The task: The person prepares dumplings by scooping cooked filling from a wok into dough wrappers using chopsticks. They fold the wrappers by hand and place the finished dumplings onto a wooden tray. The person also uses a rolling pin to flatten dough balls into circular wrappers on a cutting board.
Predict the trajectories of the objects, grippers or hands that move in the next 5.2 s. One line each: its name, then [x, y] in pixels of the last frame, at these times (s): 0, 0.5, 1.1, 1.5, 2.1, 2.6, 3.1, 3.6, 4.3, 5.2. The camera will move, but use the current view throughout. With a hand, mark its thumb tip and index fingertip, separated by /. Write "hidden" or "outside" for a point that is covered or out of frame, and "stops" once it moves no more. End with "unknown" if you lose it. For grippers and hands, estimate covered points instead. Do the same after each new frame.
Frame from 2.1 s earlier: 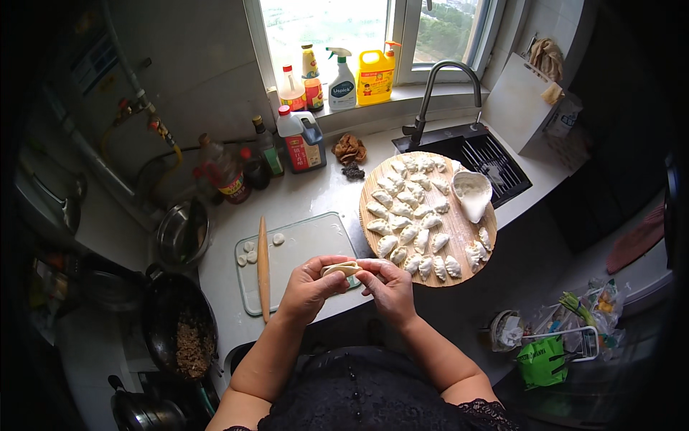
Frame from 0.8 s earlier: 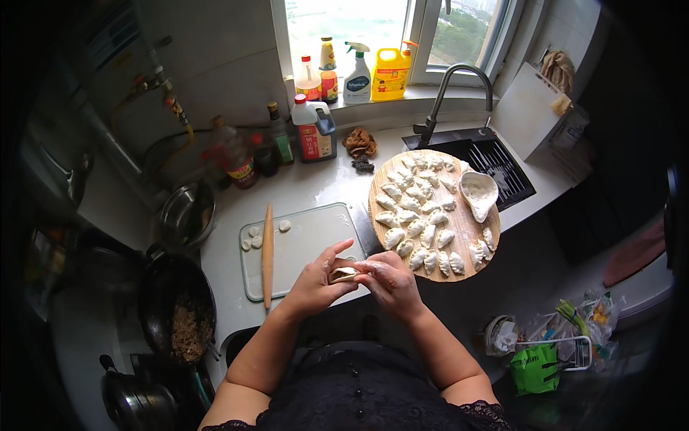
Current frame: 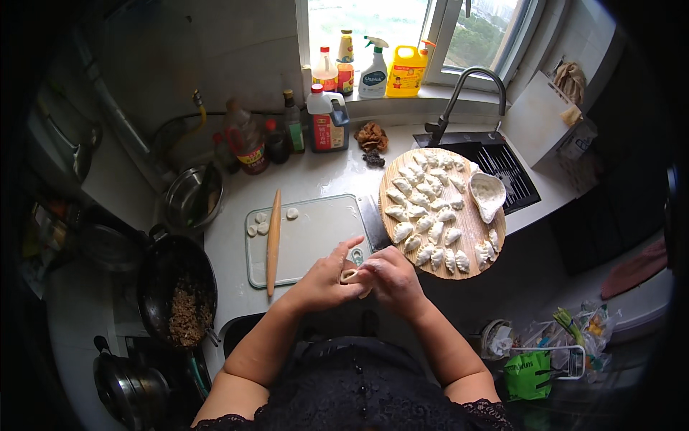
folded dumpling: [352, 277] [354, 266] [359, 270] [357, 271] [354, 276] [367, 279] [368, 268] [379, 258] [430, 231] [463, 242]
left hand: [361, 287]/[358, 240] [362, 277]/[356, 253] [366, 277]/[360, 266] [367, 276]/[363, 266] [364, 278]/[362, 274] [355, 265]/[365, 262] [356, 256]/[365, 251] [372, 252]/[381, 247] [425, 234]/[423, 228] [456, 246]/[453, 242]
right hand: [362, 274]/[365, 265] [366, 269]/[366, 261] [369, 269]/[370, 262] [370, 271]/[372, 263] [363, 270]/[365, 264] [367, 265]/[370, 262] [371, 259]/[373, 258] [384, 252]/[386, 249] [436, 239]/[436, 239] [467, 240]/[463, 235]

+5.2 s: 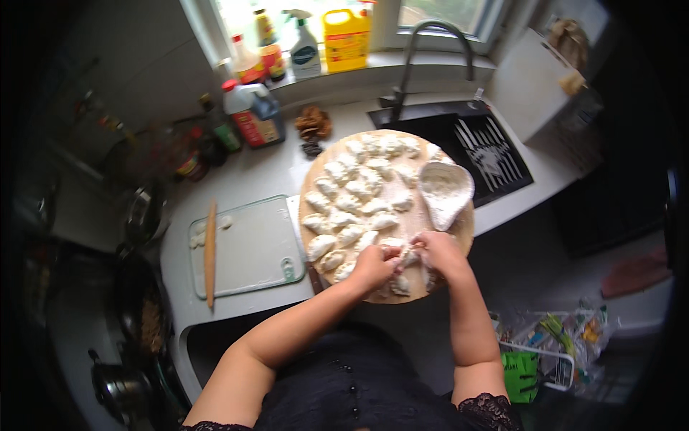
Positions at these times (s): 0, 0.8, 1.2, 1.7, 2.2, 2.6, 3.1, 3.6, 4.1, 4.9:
wooden rolling pin: [210, 254] [221, 240] [273, 229] [272, 229] [270, 230] [238, 241] [237, 265] [240, 281] [239, 271] [266, 232]
round dough piece: [226, 222] [226, 222] [235, 238] [246, 258] [244, 264] [239, 271] [239, 271] [239, 271] [239, 271] [221, 247]
left hand: [399, 259]/[400, 252] [236, 273]/[226, 268] [249, 235]/[234, 218] [251, 267]/[246, 252] [257, 282]/[244, 260] [252, 289]/[227, 267] [231, 273]/[212, 255] [236, 293]/[218, 274] [225, 281]/[208, 265] [222, 252]/[220, 259]
right hand: [418, 249]/[415, 242] [233, 270]/[241, 265] [269, 243]/[277, 240] [271, 246]/[278, 240] [268, 245]/[274, 237] [258, 262]/[258, 242] [245, 276]/[255, 240] [251, 302]/[255, 265] [267, 279]/[263, 262] [271, 252]/[283, 237]

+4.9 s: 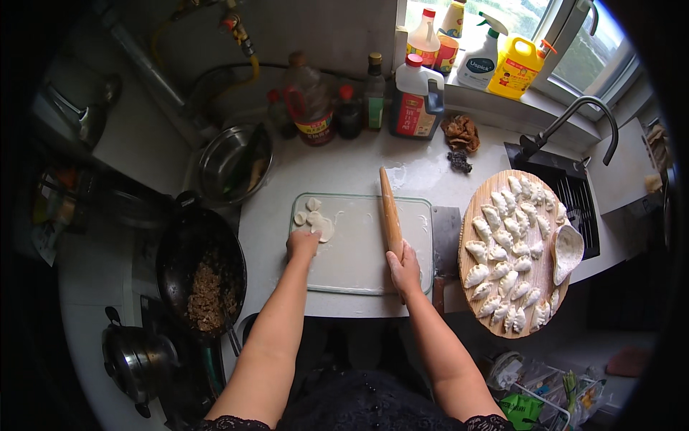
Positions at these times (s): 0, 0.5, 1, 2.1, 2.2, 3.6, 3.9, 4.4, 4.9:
wooden rolling pin: [393, 232] [394, 230] [384, 229] [358, 250] [358, 245] [400, 231] [398, 231] stops
round dough piece: [322, 228] [334, 207] [357, 259] [352, 258] [352, 258] [365, 238] [357, 224] [397, 228] [397, 228]
round dough piece: [314, 218] [314, 218] [314, 218] [314, 218] [314, 218] [314, 218] [314, 218] [316, 221] [350, 246]
left hand: [321, 234]/[316, 241] [340, 227]/[336, 214] [362, 291]/[351, 259] [337, 256]/[311, 235] [336, 248]/[310, 227] [380, 275]/[360, 245] [373, 258]/[353, 229] [344, 236]/[321, 214] [349, 251]/[346, 237]
right hand: [390, 254]/[403, 241] [391, 254]/[402, 240] [389, 260]/[393, 242] [357, 265]/[378, 229] [357, 254]/[378, 219] [400, 254]/[396, 256] [400, 257]/[395, 259] stops

